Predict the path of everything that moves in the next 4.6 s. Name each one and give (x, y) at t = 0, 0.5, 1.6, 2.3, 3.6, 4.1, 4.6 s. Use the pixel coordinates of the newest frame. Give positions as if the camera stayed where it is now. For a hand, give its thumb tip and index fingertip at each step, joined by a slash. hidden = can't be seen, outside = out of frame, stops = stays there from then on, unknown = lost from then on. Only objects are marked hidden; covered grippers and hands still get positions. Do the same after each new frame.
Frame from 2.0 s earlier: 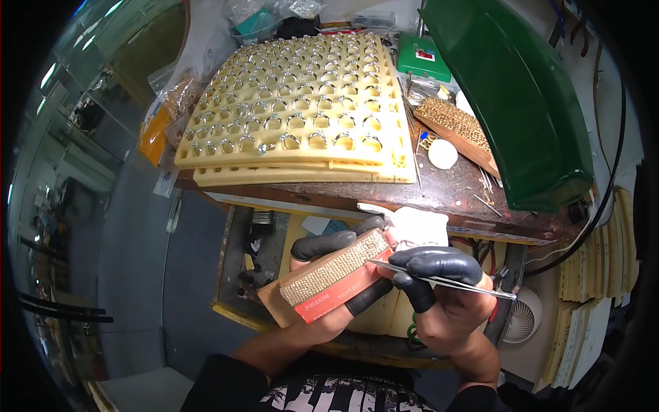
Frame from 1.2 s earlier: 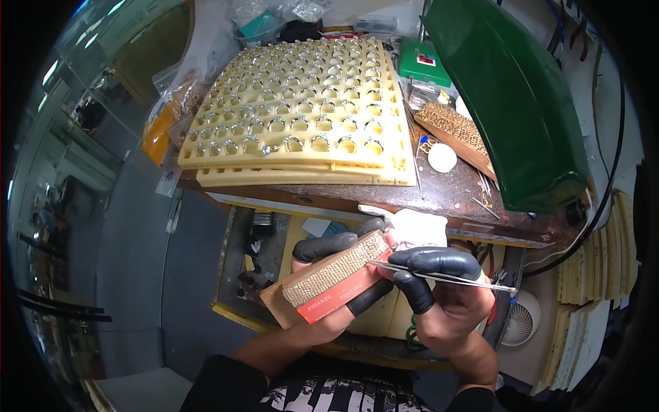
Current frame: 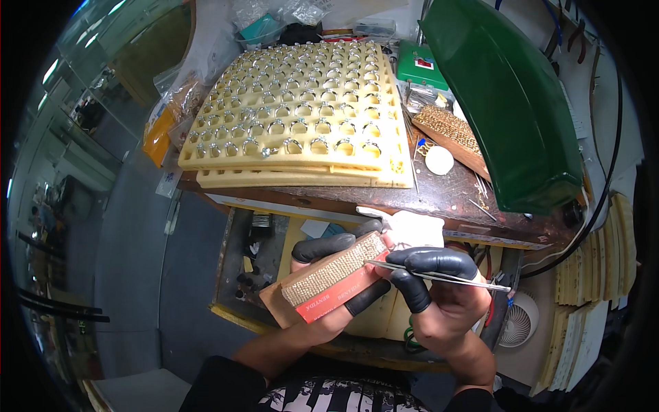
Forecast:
metal tweezers: (439, 276) (437, 278) (462, 257) (453, 258) (441, 261) stops
left hand: (373, 286)/(356, 236) (378, 290)/(378, 241) (374, 293)/(345, 239) (374, 292)/(344, 238) (377, 290)/(364, 234) stops
right hand: (392, 278)/(408, 258) (388, 279)/(404, 258) (417, 261)/(430, 239) (409, 262)/(419, 244) (392, 263)/(400, 240) stops

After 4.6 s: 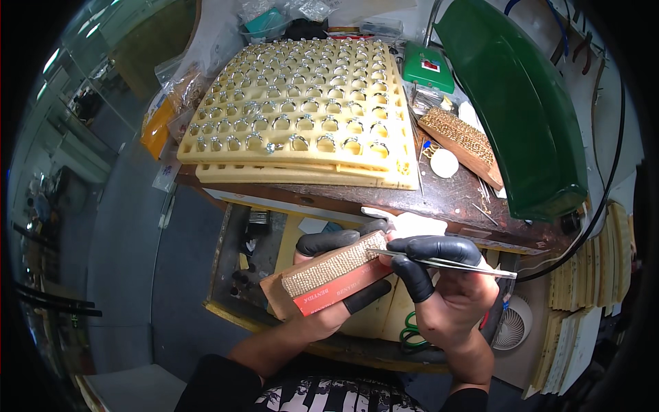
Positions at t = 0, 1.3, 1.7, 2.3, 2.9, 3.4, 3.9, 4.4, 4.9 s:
wooden block with red tape and gold chains: (329, 275) (332, 273) (331, 273) (331, 274) (333, 282) (338, 290) stops
silver rotary handpiece with blue wheel: hidden hidden (513, 309) (502, 373) (504, 316) (487, 262) (485, 260) stops
left hand: (376, 290)/(368, 239) (374, 289)/(360, 239) (376, 291)/(362, 238) (375, 290)/(349, 236) (376, 293)/(356, 247) (368, 295)/(364, 263) (370, 299)/(361, 269) stops
right hand: (395, 267)/(404, 246) (524, 291)/(527, 289) (516, 312)/(518, 301) (489, 382)/(492, 380) (460, 309)/(484, 295) (417, 265)/(426, 252) (407, 258)/(416, 254) (410, 254)/(420, 247) (407, 257)/(420, 244)

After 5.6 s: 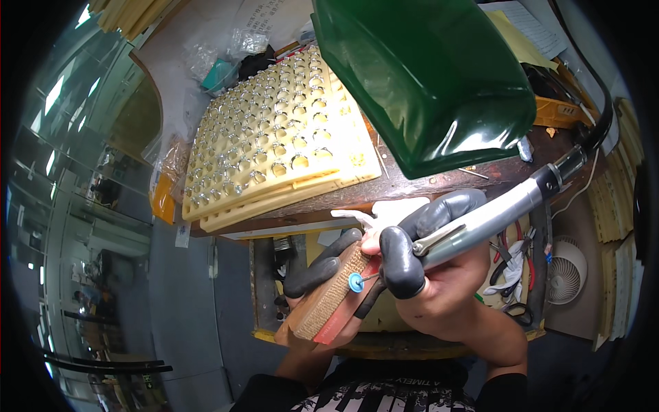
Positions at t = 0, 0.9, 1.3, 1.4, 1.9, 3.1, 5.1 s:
silver rotary handpiece with blue wheel: (473, 227) (575, 269) hidden hidden hidden hidden hidden
left hand: (372, 295)/(337, 269) (371, 286)/(329, 241) (376, 285)/(336, 244) (377, 285)/(338, 246) (382, 287)/(338, 252) (386, 287)/(355, 256) (372, 279)/(373, 251)
right hand: (373, 258)/(390, 236) (572, 283)/(573, 273) (562, 266)/(563, 258) (544, 278)/(547, 271) (486, 272)/(491, 269) (383, 279)/(391, 254) (380, 276)/(393, 251)

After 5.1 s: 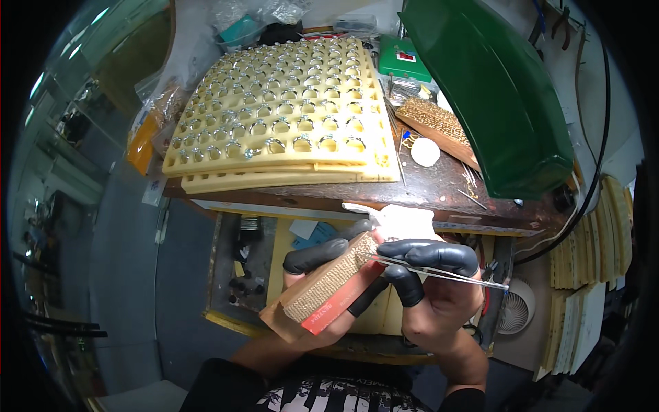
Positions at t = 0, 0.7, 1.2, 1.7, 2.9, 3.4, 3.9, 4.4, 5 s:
metal tweezers: (437, 272) (461, 259) (494, 210) hidden hidden hidden hidden hidden hidden
silver rotary handpiece with blue wheel: hidden hidden hidden hidden hidden (513, 324) (482, 276) (480, 259) (476, 250)
left hand: (365, 277)/(378, 250) (375, 288)/(360, 244) (373, 288)/(347, 241) (374, 288)/(355, 244) (368, 281)/(338, 233) (368, 277)/(345, 234) (361, 282)/(340, 247) (369, 279)/(348, 243) (364, 279)/(350, 252)
right hand: (381, 276)/(401, 254) (424, 256)/(456, 233) (463, 213)/(480, 196) (451, 313)/(455, 303) (499, 370)/(501, 371) (469, 329)/(491, 297) (396, 276)/(403, 264) (396, 257)/(402, 248) (395, 251)/(407, 240)

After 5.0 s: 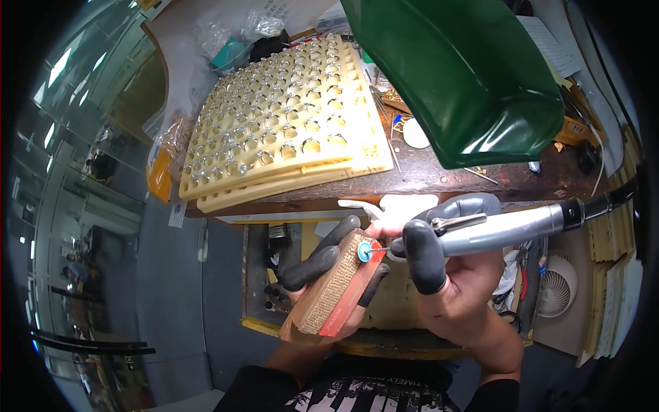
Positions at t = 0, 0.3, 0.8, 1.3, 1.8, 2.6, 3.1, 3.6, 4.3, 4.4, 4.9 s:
left hand: (369, 275)/(341, 250) (378, 271)/(354, 237) (376, 275)/(345, 254) (381, 282)/(342, 251) (373, 279)/(340, 254) (374, 273)/(349, 240) (373, 275)/(350, 249) (378, 278)/(355, 256) (375, 281)/(352, 254) (374, 280)/(343, 252) (371, 279)/(331, 254)
right hand: (394, 243)/(408, 230) (391, 246)/(406, 228) (391, 245)/(404, 231) (389, 249)/(401, 232) (392, 246)/(404, 228) (386, 245)/(405, 237) (383, 250)/(400, 243) (379, 248)/(402, 240) (383, 248)/(405, 237) (380, 247)/(404, 236) (380, 251)/(399, 241)

